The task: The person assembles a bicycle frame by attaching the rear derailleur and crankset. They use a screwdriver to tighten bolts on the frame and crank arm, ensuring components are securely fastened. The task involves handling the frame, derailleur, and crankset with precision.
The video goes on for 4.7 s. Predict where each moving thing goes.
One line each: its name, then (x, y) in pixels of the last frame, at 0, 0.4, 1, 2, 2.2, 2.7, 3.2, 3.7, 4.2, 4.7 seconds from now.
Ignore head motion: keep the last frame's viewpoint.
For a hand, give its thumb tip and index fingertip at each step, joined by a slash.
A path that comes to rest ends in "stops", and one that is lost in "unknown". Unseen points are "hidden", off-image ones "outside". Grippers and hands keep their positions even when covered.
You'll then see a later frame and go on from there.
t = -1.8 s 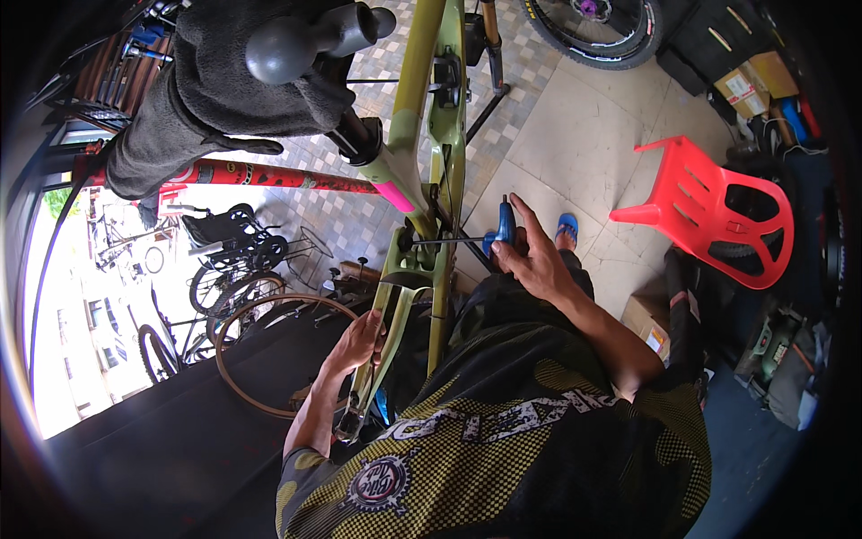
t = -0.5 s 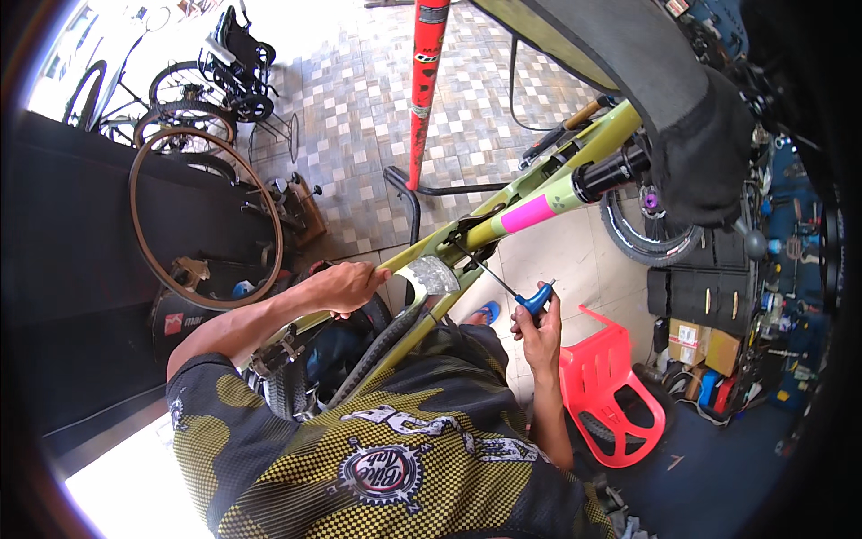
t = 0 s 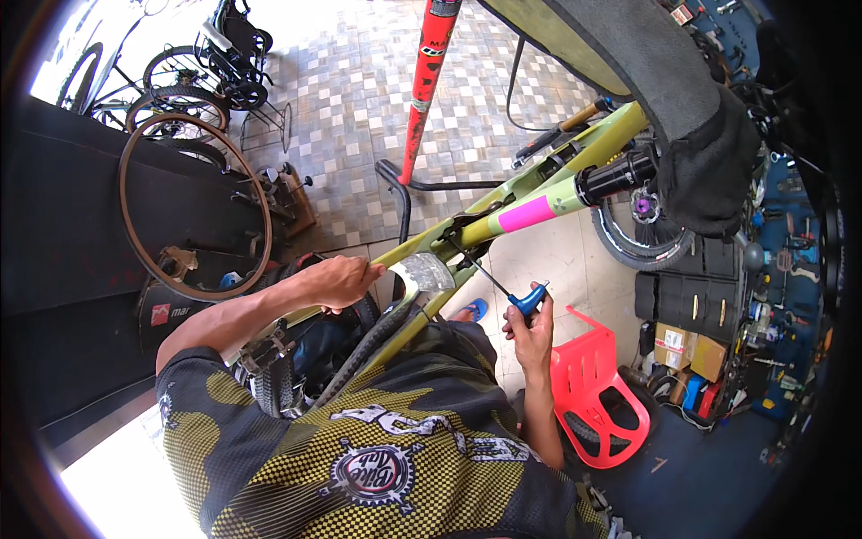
blue T-handle hex key: (521, 302) (522, 302) (539, 310) (535, 312) (533, 311) (527, 310) (525, 310) (523, 311) (519, 307) (509, 304)
left hand: (385, 266)/(360, 285) (381, 269)/(358, 287) (368, 278)/(361, 317) (362, 283)/(353, 319) (362, 280)/(352, 317) (363, 278)/(349, 314) (360, 276)/(347, 311) (362, 275)/(346, 310) (415, 250)/(417, 229) (433, 244)/(446, 235)
right hand: (511, 308)/(532, 286) (512, 307)/(531, 285) (540, 306)/(544, 299) (535, 309)/(541, 300) (533, 306)/(539, 298) (529, 306)/(534, 298) (525, 307)/(531, 298) (523, 308)/(531, 298) (516, 308)/(526, 296) (504, 324)/(526, 298)

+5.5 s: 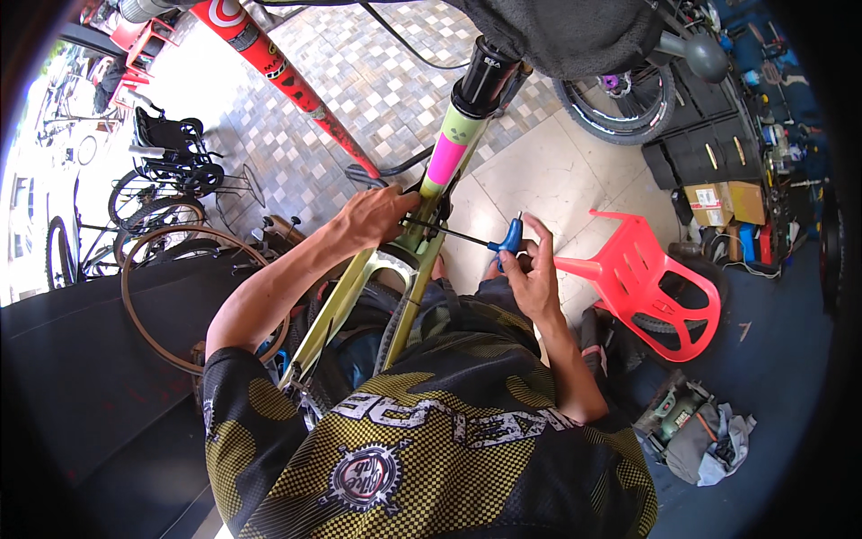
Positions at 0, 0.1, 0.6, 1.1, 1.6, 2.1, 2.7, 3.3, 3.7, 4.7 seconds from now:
blue T-handle hex key: (501, 245) (500, 244) (498, 246) (519, 246) (516, 246) (499, 245) (493, 244) (485, 243) (492, 240) (492, 248)
right hand: (504, 252)/(513, 225) (505, 258)/(511, 229) (498, 269)/(509, 223) (527, 254)/(521, 248) (513, 253)/(513, 246) (497, 243)/(493, 238) (493, 240)/(480, 236) (492, 244)/(481, 235) (473, 253)/(497, 200) (499, 262)/(494, 224)

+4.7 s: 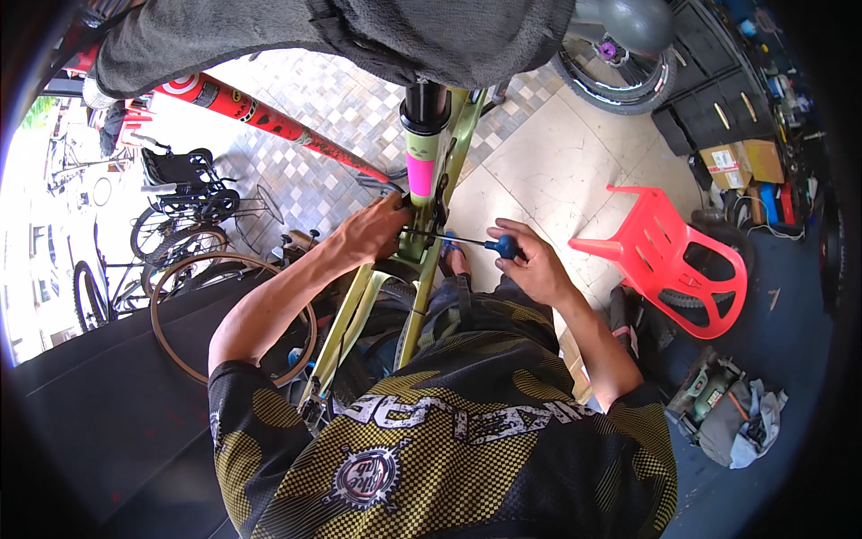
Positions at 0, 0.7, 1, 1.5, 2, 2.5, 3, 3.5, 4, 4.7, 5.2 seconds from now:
blue T-handle hex key: (494, 245) (494, 237) (497, 238) (543, 219) (425, 237) stops
left hand: (394, 241)/(408, 220) (393, 238)/(406, 221) (401, 235)/(412, 221) (354, 276)/(350, 258) (354, 335)/(349, 351) (356, 337)/(351, 351) stops
right hand: (504, 258)/(493, 222) (507, 249)/(495, 229) (508, 255)/(501, 258) (523, 221)/(523, 221) (422, 242)/(430, 223) stops

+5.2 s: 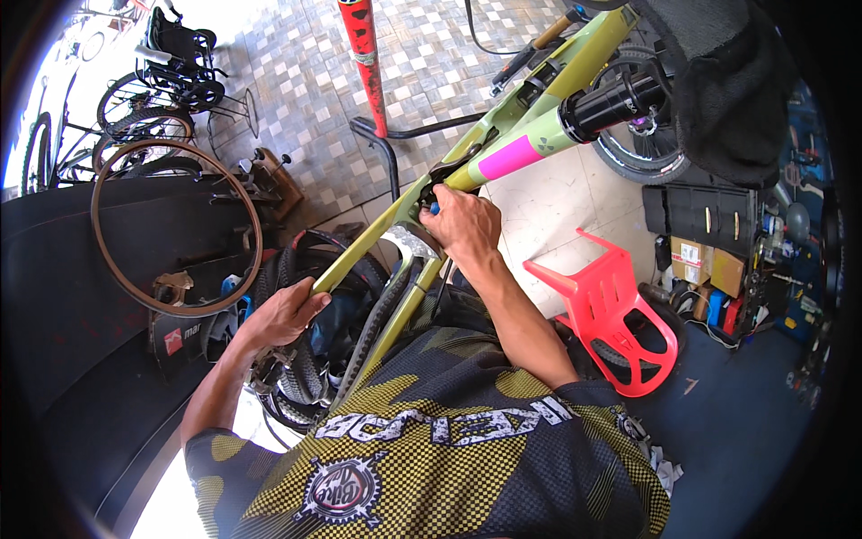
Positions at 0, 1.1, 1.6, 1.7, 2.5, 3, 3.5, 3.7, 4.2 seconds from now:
blue T-handle hex key: (435, 209) (436, 213) (444, 218) (474, 226) (395, 130) (381, 142) (368, 154) (376, 139) (407, 128)
left hand: (327, 296)/(315, 303) (329, 299)/(312, 307) (328, 302)/(313, 306) (325, 293)/(310, 280) (422, 175)/(425, 163) (442, 177)/(444, 172) (435, 182)/(438, 153) (438, 180)/(441, 162) (443, 181)/(447, 179)
right hand: (422, 213)/(440, 204) (425, 216)/(442, 201) (440, 224)/(457, 206) (456, 226)/(472, 206) (352, 144)/(374, 115) (364, 163)/(383, 134) (352, 162)/(367, 154) (353, 151)/(378, 154) (394, 122)/(398, 114)

